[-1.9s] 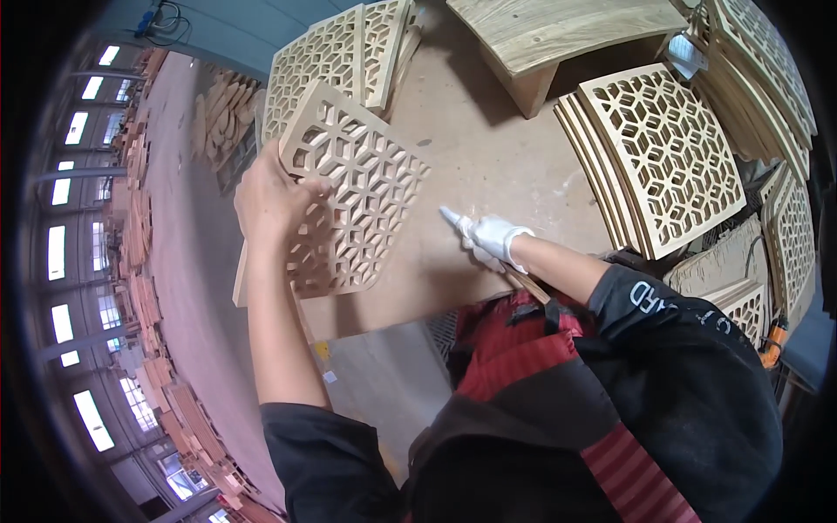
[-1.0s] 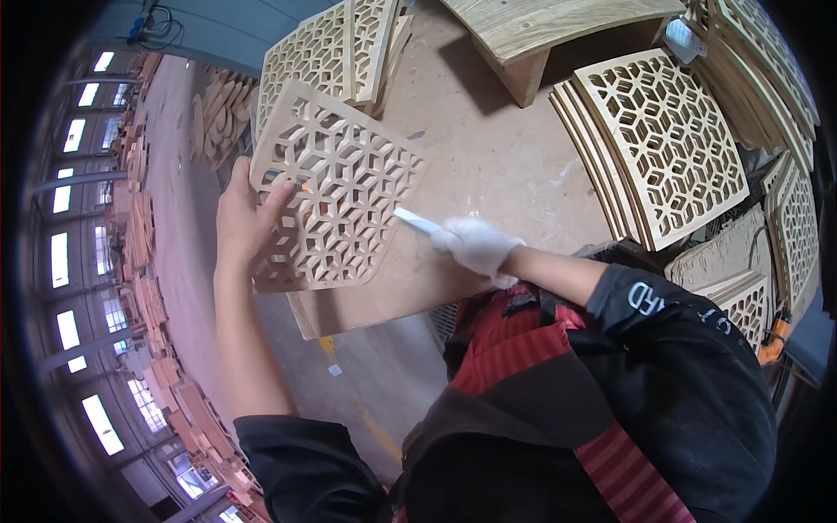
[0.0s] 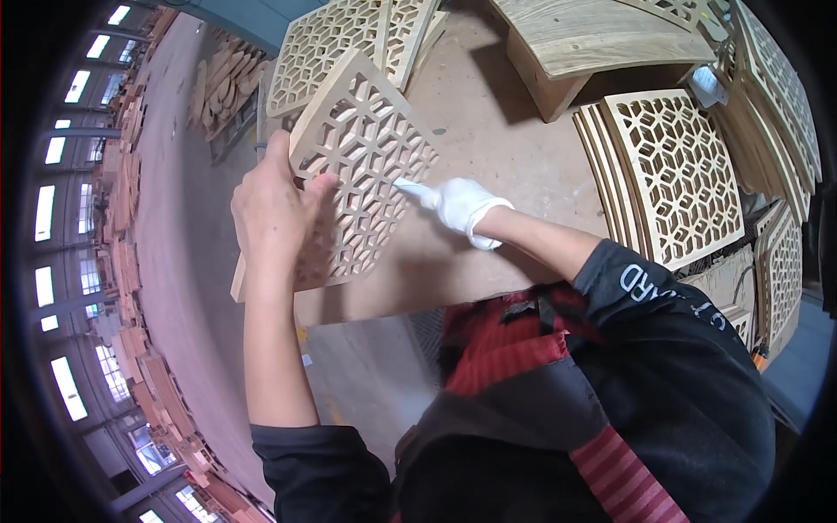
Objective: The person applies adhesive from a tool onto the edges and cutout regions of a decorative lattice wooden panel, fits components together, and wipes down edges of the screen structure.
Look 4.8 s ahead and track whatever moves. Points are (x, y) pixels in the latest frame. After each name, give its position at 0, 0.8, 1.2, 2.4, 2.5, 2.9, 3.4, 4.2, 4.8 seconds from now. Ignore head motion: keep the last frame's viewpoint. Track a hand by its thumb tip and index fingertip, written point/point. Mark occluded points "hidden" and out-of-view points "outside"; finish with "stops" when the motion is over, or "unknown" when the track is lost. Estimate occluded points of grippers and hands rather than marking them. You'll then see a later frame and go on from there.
wooden stick tool with white wrapped tip: (418, 191) (416, 186) (409, 192) (400, 182) (397, 192) (433, 187) (407, 175) (416, 184) (414, 188)
left hand: (329, 176)/(292, 158) (335, 173)/(296, 157) (335, 178)/(297, 162) (335, 162)/(300, 140) (329, 169)/(296, 148) (325, 164)/(294, 139) (324, 165)/(288, 148) (327, 169)/(290, 153) (334, 177)/(296, 148)
right hand: (414, 197)/(408, 192) (410, 188)/(420, 198) (400, 187)/(426, 214) (386, 178)/(403, 191) (389, 188)/(395, 215) (441, 207)/(447, 214) (414, 186)/(413, 189) (424, 197)/(418, 195) (427, 205)/(441, 209)

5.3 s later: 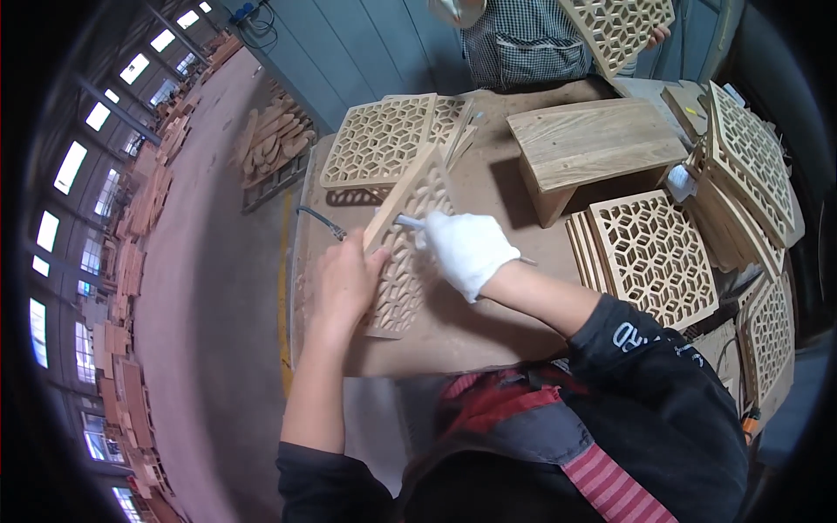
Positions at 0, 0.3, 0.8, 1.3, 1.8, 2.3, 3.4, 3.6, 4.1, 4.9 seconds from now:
wooden lattice panel: (403, 246) (416, 244) (412, 247) (406, 247) (412, 239) (417, 241) (424, 235) (416, 232) (417, 234) (424, 233)
wooden stick tool with white wrapped tip: (413, 224) (421, 221) (412, 205) (406, 208) (428, 204) (417, 200) (438, 215) (420, 208) (438, 213) (438, 216)
left hand: (384, 250)/(363, 245) (409, 244)/(382, 233) (406, 231)/(377, 226) (398, 229)/(372, 227) (400, 223)/(371, 223) (411, 221)/(381, 223) (412, 222)/(383, 221) (406, 220)/(375, 221) (407, 222)/(375, 221) (411, 221)/(382, 219)
right hand: (431, 240)/(440, 234) (439, 233)/(444, 229) (423, 220)/(430, 214) (424, 224)/(427, 216) (450, 220)/(458, 217) (430, 214)/(438, 208) (449, 221)/(457, 228) (428, 218)/(430, 217) (454, 225)/(456, 223) (456, 230)/(452, 229)

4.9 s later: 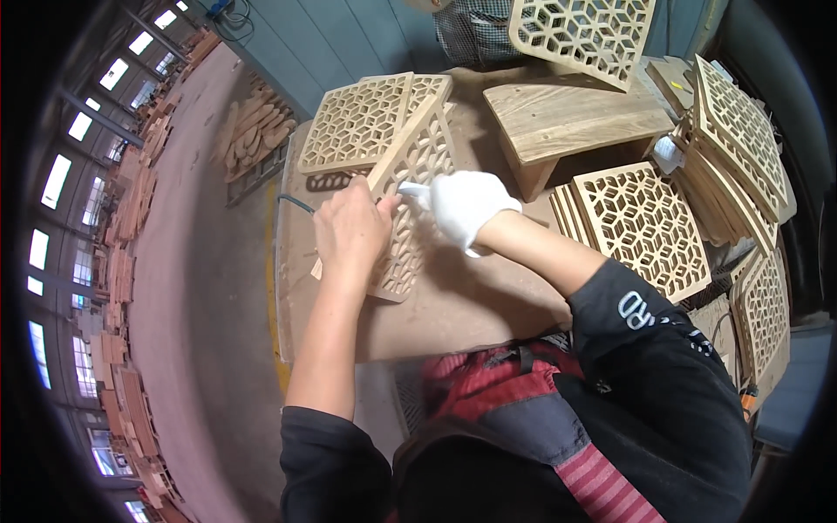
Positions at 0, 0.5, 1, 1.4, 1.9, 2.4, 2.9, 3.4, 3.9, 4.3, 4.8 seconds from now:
wooden lattice panel: (403, 209) (413, 205) (408, 207) (407, 207) (407, 206) (415, 208) (392, 211) (394, 198) (399, 199) (387, 213) (363, 260)
wooden stick tool with white wrapped tip: (417, 191) (411, 192) (407, 204) (414, 202) (401, 196) (453, 209) (400, 193) (409, 186) (410, 180) (416, 190) (449, 186)
left hand: (389, 197)/(360, 197) (401, 210)/(376, 198) (399, 212)/(368, 199) (397, 214)/(368, 203) (398, 216)/(371, 204) (392, 214)/(371, 201) (376, 216)/(351, 205) (374, 211)/(349, 194) (383, 213)/(356, 193) (367, 303)/(338, 252) (323, 271)/(317, 258)
right hand: (435, 204)/(432, 204) (415, 209)/(425, 210) (410, 209)/(417, 216) (416, 209)/(415, 213) (413, 214)/(409, 209) (469, 226)/(478, 233) (418, 221)/(398, 199) (430, 199)/(416, 192) (411, 182)/(433, 192) (413, 193)/(430, 202) (468, 194)/(479, 205)

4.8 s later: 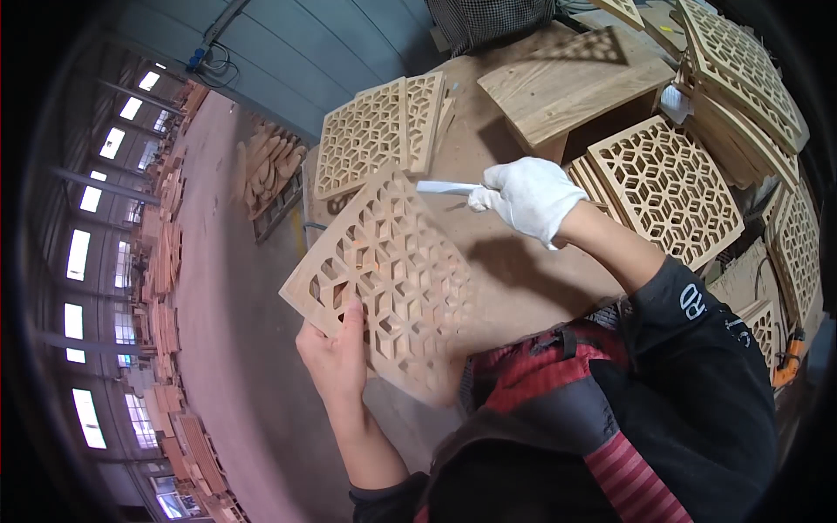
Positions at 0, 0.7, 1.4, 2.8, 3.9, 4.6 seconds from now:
wooden lattice panel: (388, 281) (410, 303) (404, 306) (401, 303) (399, 295) (411, 286)
wooden stick tool with white wrapped tip: (458, 190) (415, 246) (394, 261) (448, 257) (399, 234) (414, 228)
left hand: (351, 301)/(344, 289) (249, 305)/(319, 229) (295, 277)/(344, 309) (297, 292)/(337, 316) (306, 294)/(342, 316) (319, 280)/(355, 308)
right hand: (478, 194)/(492, 201) (431, 247)/(448, 243) (409, 263)/(412, 254) (464, 254)/(474, 246) (406, 235)/(419, 225) (426, 227)/(436, 221)

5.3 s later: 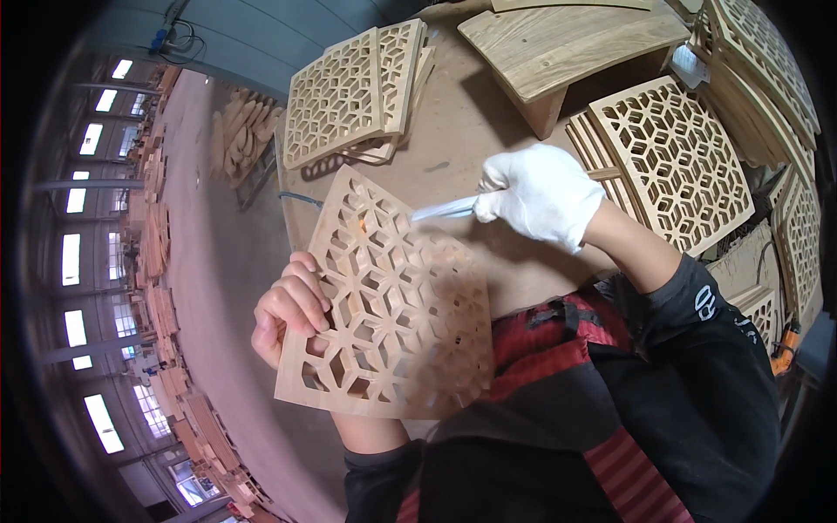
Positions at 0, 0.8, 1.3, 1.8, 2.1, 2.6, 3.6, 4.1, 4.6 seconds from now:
wooden lattice panel: (390, 301) (382, 305) (346, 307) (323, 325) (330, 327) (340, 323) (349, 313) (382, 291) (390, 290)
wooden stick tool with white wrapped tip: (458, 208) (368, 233) (372, 240) (369, 238) (381, 239) (376, 230) (359, 240) (448, 230) (453, 231)
left hand: (262, 317)/(308, 336) (240, 340)/(328, 355) (268, 338)/(329, 357) (243, 345)/(314, 354) (248, 351)/(322, 355) (267, 329)/(341, 342) (260, 339)/(320, 349) (241, 332)/(284, 356) (242, 337)/(291, 366)
right hand: (478, 202)/(498, 193) (399, 231)/(401, 218) (398, 240)/(410, 228) (396, 233)/(414, 223) (408, 237)/(419, 226) (382, 225)/(394, 214) (387, 232)/(394, 225) (471, 226)/(498, 214) (480, 231)/(497, 223)

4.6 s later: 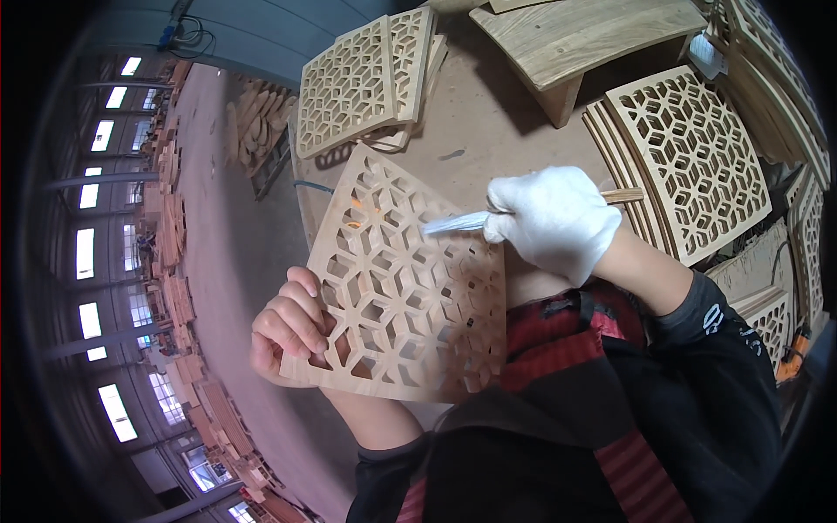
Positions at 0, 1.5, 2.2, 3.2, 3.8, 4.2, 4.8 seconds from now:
wooden lattice panel: (403, 281) (365, 299) (395, 289) (391, 290) (400, 287) (399, 289) (406, 289)
wooden stick tool with white wrapped tip: (468, 222) (435, 235) (420, 243) (419, 242) (441, 240) (437, 239) (479, 239)
left hand: (254, 329)/(302, 357) (285, 334)/(348, 355) (277, 351)/(336, 366) (257, 345)/(311, 372) (266, 349)/(323, 379) (265, 354)/(321, 379) (256, 344)/(311, 373)
right hand: (496, 223)/(512, 215) (464, 245)/(457, 242) (463, 262)/(462, 252) (466, 249)/(449, 242) (471, 261)/(476, 245) (484, 248)/(478, 241) (524, 241)/(524, 236)

